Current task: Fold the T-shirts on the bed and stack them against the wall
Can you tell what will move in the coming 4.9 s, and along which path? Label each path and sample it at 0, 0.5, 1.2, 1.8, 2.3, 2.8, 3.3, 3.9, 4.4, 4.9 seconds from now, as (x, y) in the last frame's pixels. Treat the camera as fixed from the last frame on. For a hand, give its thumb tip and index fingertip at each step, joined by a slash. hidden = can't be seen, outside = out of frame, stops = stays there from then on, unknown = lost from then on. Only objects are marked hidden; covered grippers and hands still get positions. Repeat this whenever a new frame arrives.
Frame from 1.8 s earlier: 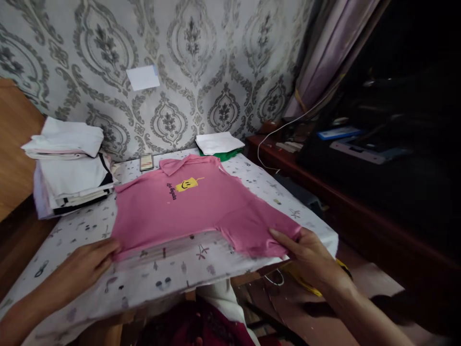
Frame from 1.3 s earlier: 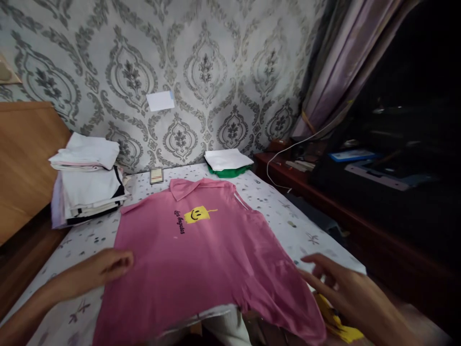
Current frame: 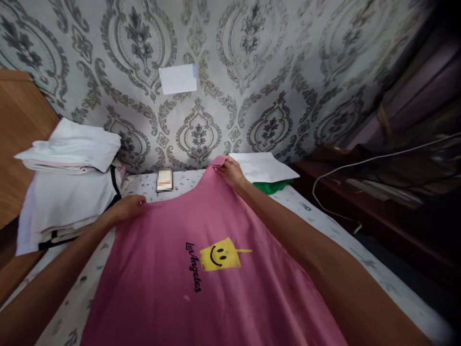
pink T-shirt with yellow smiley print: (214, 269) (214, 269) (213, 271) (216, 271) (214, 272) (215, 272) (215, 270) (216, 273) (214, 280) (215, 280)
left hand: (140, 210)/(142, 210) (165, 194)/(167, 193) (193, 174)/(194, 171) (194, 210)/(193, 200) (141, 211)/(139, 209) (137, 212)/(139, 208) (165, 220)/(166, 213) (141, 216)/(141, 208) (131, 215)/(132, 213) (174, 229)/(174, 215)
right hand: (219, 160)/(219, 160) (221, 180)/(214, 174) (219, 170)/(216, 170) (227, 199)/(224, 192) (245, 193)/(242, 191) (249, 190)/(245, 190) (220, 187)/(220, 184) (218, 188)/(216, 188) (193, 227)/(187, 221) (192, 228)/(187, 219)

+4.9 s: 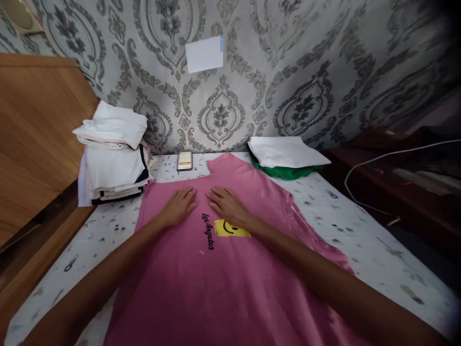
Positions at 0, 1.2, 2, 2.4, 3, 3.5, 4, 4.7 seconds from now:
pink T-shirt with yellow smiley print: (228, 246) (223, 247) (221, 244) (221, 246) (223, 255) (226, 251) (228, 267) (234, 294)
left hand: (193, 201)/(193, 191) (169, 179)/(170, 180) (166, 196)/(166, 186) (167, 196)/(166, 186) (202, 231)/(202, 213) (257, 345)/(277, 317) outside outside/(228, 315)
right hand: (210, 202)/(205, 195) (209, 202)/(206, 193) (288, 194)/(282, 188) (294, 194)/(292, 196) (335, 266)/(342, 262) (364, 276)/(359, 266) outside outside

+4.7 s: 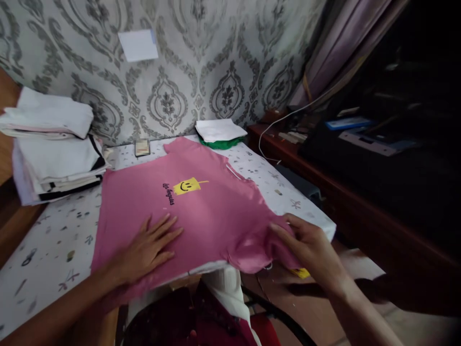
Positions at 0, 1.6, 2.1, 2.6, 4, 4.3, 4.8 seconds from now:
pink T-shirt with yellow smiley print: (186, 210) (186, 195) (188, 194) (186, 205) (186, 212) (185, 208) (185, 206)
left hand: (175, 251)/(187, 228) (126, 167)/(125, 171) unknown
right hand: (273, 226)/(277, 236) (192, 126)/(190, 124) (232, 192)/(227, 191) (214, 160)/(209, 158) (225, 155)/(219, 155) (226, 157)/(221, 157) (226, 153)/(223, 154)

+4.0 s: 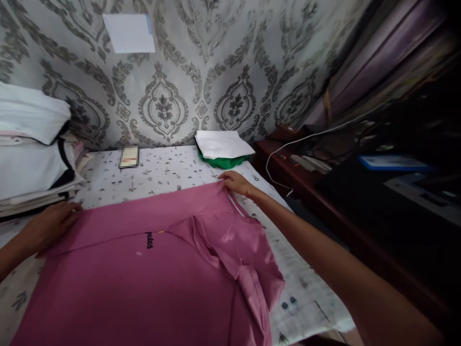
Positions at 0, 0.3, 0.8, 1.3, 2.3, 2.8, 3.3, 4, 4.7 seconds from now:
pink T-shirt with yellow smiley print: (167, 258) (166, 256) (167, 252) (168, 252) (160, 261) (166, 269) (161, 272) (162, 261) (164, 265)
left hand: (78, 210)/(80, 212) (79, 211)/(78, 217) (79, 209)/(75, 214) (110, 214)/(113, 200) (195, 233)/(216, 227) (171, 248)/(177, 244) (166, 238)/(175, 237) (207, 262)/(216, 252) (199, 237)/(199, 236)
right hand: (225, 183)/(218, 180) (226, 185)/(219, 184) (226, 180)/(223, 181) (226, 173)/(221, 169) (223, 207)/(216, 206) (235, 221)/(225, 218) (234, 237)/(224, 230) (233, 244)/(228, 246) (223, 225)/(220, 227)

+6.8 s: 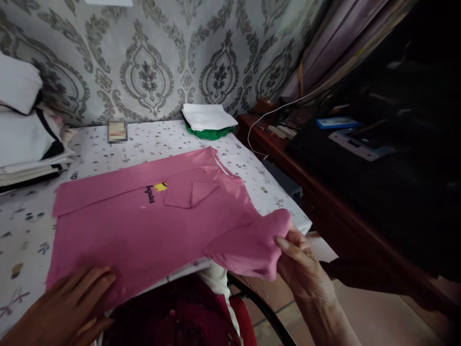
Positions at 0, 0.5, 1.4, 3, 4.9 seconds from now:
pink T-shirt with yellow smiley print: (160, 213) (155, 206) (157, 195) (157, 196) (160, 193)
right hand: (274, 233)/(269, 225) (248, 187)/(248, 182) (198, 175)/(186, 169) (175, 158)/(177, 161) (240, 179)/(240, 184)

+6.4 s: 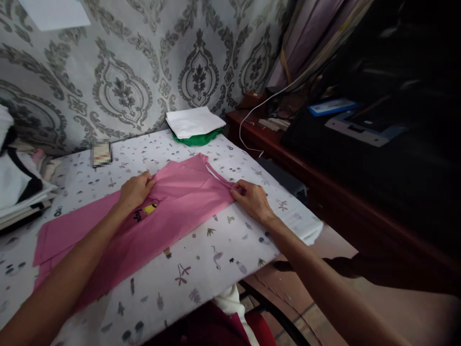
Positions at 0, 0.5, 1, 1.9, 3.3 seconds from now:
left hand: (154, 180)/(151, 185) (174, 164)/(180, 161) (171, 160)/(177, 161) (167, 170)/(168, 169) (179, 181)/(180, 166)

